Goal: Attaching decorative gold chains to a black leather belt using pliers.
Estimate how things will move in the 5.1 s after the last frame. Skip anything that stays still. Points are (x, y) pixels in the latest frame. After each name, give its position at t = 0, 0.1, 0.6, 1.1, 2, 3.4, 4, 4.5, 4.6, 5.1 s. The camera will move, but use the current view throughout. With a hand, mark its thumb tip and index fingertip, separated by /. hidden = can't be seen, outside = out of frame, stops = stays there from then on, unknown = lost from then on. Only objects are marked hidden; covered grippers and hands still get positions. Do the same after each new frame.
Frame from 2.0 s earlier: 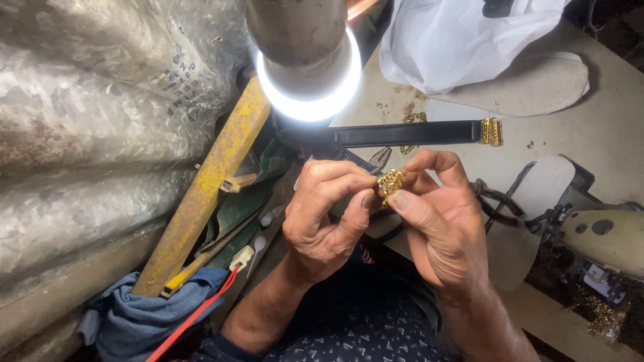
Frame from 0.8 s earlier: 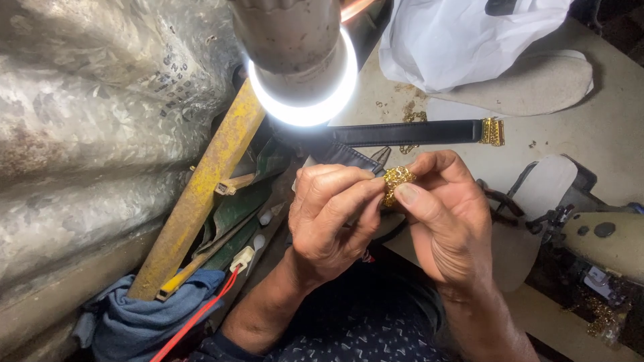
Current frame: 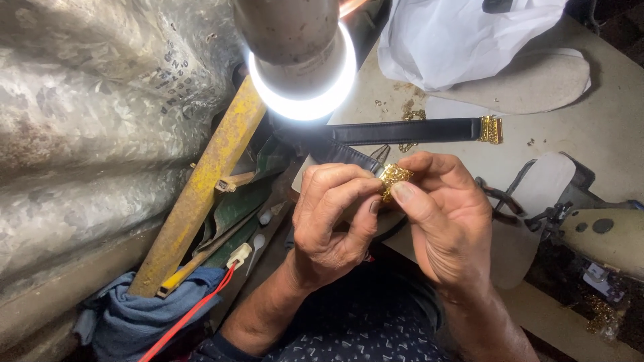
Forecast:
left hand: (376, 197)/(375, 180) (377, 197)/(375, 183) (368, 195)/(373, 185) (366, 196)/(372, 189) (363, 196)/(365, 180) (367, 200)/(361, 176) (374, 206)/(355, 184) (380, 210)/(361, 192) (382, 208)/(359, 189) (374, 208)/(353, 193)
right hand: (397, 190)/(408, 165) (397, 191)/(409, 167) (390, 189)/(399, 167) (392, 193)/(413, 169) (391, 198)/(408, 170) (390, 205)/(414, 170) (393, 205)/(422, 172) (398, 202)/(426, 171) (399, 203)/(428, 172) (393, 204)/(403, 183)

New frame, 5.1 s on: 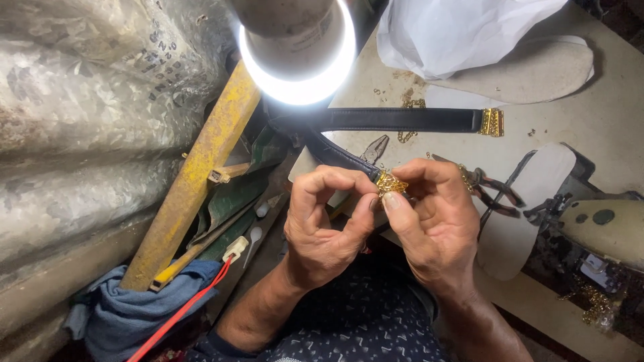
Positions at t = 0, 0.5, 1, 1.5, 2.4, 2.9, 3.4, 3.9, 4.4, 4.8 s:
black leather belt with gold chain ends: (336, 120) (336, 120) (335, 121) (335, 122) (360, 134) (386, 118) (393, 95) (407, 91) stops
pliers with green and yellow handles: (372, 154) (372, 154) (372, 154) (372, 154) (359, 175) (328, 215) (322, 225) (316, 224) stops
left hand: (372, 200)/(349, 184) (364, 201)/(335, 202) (352, 206)/(322, 215) (363, 211)/(333, 221) (366, 199)/(343, 171) (320, 230)/(315, 233) (325, 242)/(304, 232) (311, 225)/(293, 225) (298, 220)/(291, 225) (293, 219)/(289, 217)
right hand: (391, 196)/(401, 175) (384, 205)/(388, 185) (370, 208)/(372, 198) (378, 209)/(373, 202) (421, 213)/(425, 204) (416, 206)/(429, 198) (395, 203)/(396, 191) (384, 204)/(384, 195) (383, 203)/(382, 194) (380, 199)/(380, 188)

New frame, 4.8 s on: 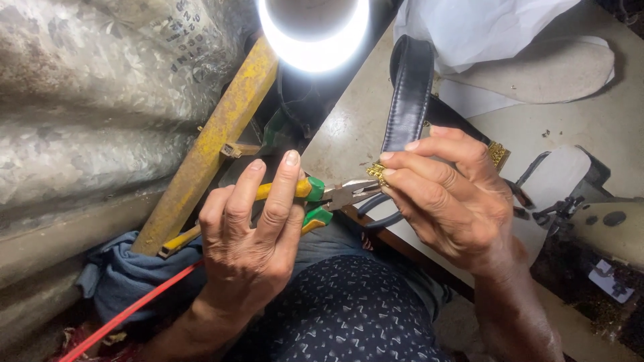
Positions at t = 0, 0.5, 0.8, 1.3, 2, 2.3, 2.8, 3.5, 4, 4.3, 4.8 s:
black leather belt with gold chain ends: (414, 75) (413, 74) (399, 80) (367, 106) (376, 105) (373, 99) (386, 90) (398, 96) (393, 97) stops
pliers with green and yellow handles: (318, 201) (321, 205) (322, 207) (322, 216) (321, 216) (323, 222) (307, 222) (316, 213) (346, 171) (347, 180) (356, 193)
left hand: (297, 195)/(294, 195) (307, 206)/(293, 207) (310, 211)/(290, 216) (303, 208)/(299, 203) (312, 209)/(304, 205) (318, 221)/(299, 222) (298, 219)/(284, 219) (338, 228)/(342, 209) (391, 206)/(387, 196) (395, 212)/(390, 196) (400, 210)/(391, 188)
right hand: (384, 182)/(385, 171) (389, 182)/(388, 171) (391, 188)/(391, 176) (403, 218)/(392, 202) (412, 216)/(412, 206) (398, 206)/(399, 192) (372, 201)/(381, 188) (392, 205)/(408, 187) (410, 211)/(424, 196) (411, 208)/(411, 201) (422, 201)/(407, 200)

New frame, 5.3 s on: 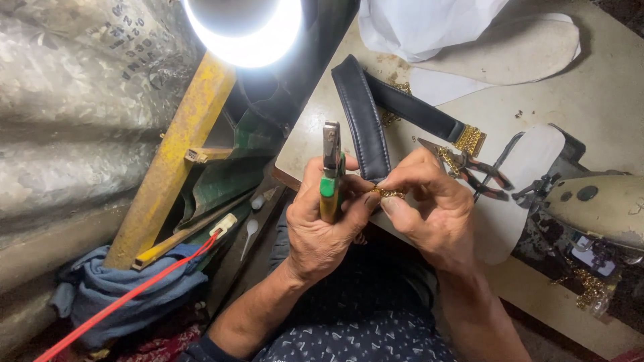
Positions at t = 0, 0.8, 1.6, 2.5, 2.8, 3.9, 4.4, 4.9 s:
black leather belt with gold chain ends: (354, 88) (341, 89) (344, 86) (346, 85) (338, 78) (347, 79) (355, 81) (341, 75)
pliers with green and yellow handles: (329, 181) (326, 177) (313, 167) (320, 180) (316, 148) (334, 148) (339, 150) (345, 157)
left hand: (374, 198)/(358, 167) (367, 191)/(353, 164) (356, 186)/(357, 177) (353, 190)/(351, 185) (348, 179)/(354, 180) (368, 176)/(374, 174) (369, 179)/(372, 178) (369, 184)/(374, 182)
right hand: (384, 199)/(383, 190) (381, 188)/(389, 168) (373, 189)/(370, 170) (365, 196)/(366, 176) (370, 189)/(379, 163) (394, 183)/(410, 160) (387, 184)/(380, 160) (388, 190)/(385, 172)

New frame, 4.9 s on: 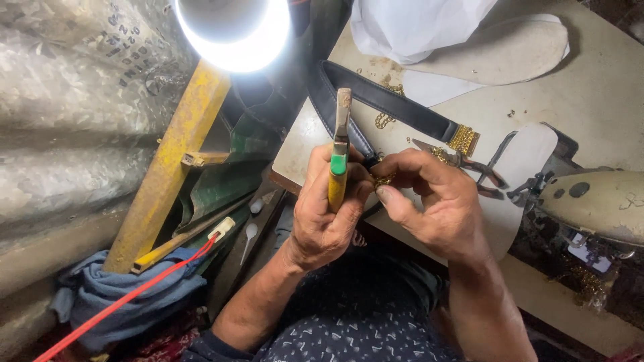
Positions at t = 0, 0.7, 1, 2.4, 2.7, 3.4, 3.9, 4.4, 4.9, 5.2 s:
black leather belt with gold chain ends: (334, 78) (337, 74) (333, 77) (335, 77) (342, 73) (356, 69) (359, 69) (366, 69) (376, 69) (382, 68)
pliers with green and yellow handles: (339, 159) (316, 219) (339, 230) stops
left hand: (364, 185)/(369, 182) (323, 253)/(336, 264) (338, 267)/(365, 268) (331, 265)/(364, 273) (329, 261)/(361, 276) (335, 265)/(363, 272) (339, 267)/(368, 269) (338, 265)/(365, 270) (331, 268)/(361, 273) (329, 267)/(357, 276)
right hand: (383, 190)/(380, 173) (373, 164)/(377, 143) (370, 169)/(370, 150) (373, 173)/(368, 156) (375, 176)/(369, 161) (377, 177)/(375, 162) (377, 177)/(376, 162) (377, 179)/(376, 165) (375, 181)/(374, 168) (376, 183)/(376, 172)

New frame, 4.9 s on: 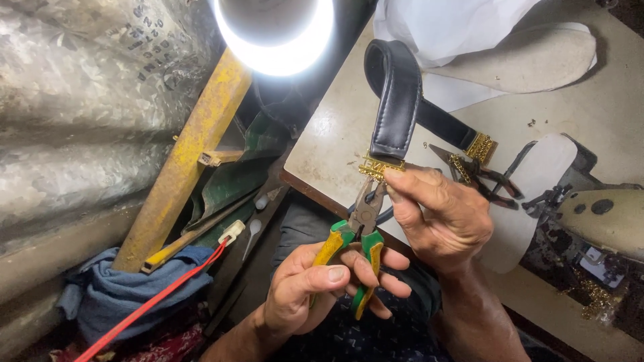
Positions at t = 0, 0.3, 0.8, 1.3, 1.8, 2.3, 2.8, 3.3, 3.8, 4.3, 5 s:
black leather belt with gold chain ends: (401, 72) (407, 71) (402, 70) (399, 70) (402, 72) (396, 65) (360, 71) (342, 82) (345, 82) (342, 82) (335, 87)
pliers with green and yellow handles: (357, 233) (358, 234) (359, 233) (363, 235) (365, 234) (365, 231) (334, 164) (334, 140) (334, 140) (334, 140) hidden
left hand: (344, 276)/(375, 282) (343, 275)/(371, 284) (344, 277)/(372, 284) (346, 278)/(381, 290) (352, 278)/(377, 289) (352, 276)/(377, 283) (345, 184)/(327, 179) (355, 159)/(353, 196) (353, 162)/(349, 194) (355, 161)/(356, 186) (352, 158)/(360, 145)
right hand: (393, 188)/(393, 174) (393, 190)/(395, 179) (394, 185)/(400, 172) (401, 188)/(407, 177) (401, 189)/(410, 178) (401, 182)/(409, 168) (403, 178)/(409, 146) (391, 196)/(393, 166) (394, 208)/(398, 170) (400, 195)/(391, 177) (395, 180)/(390, 161)

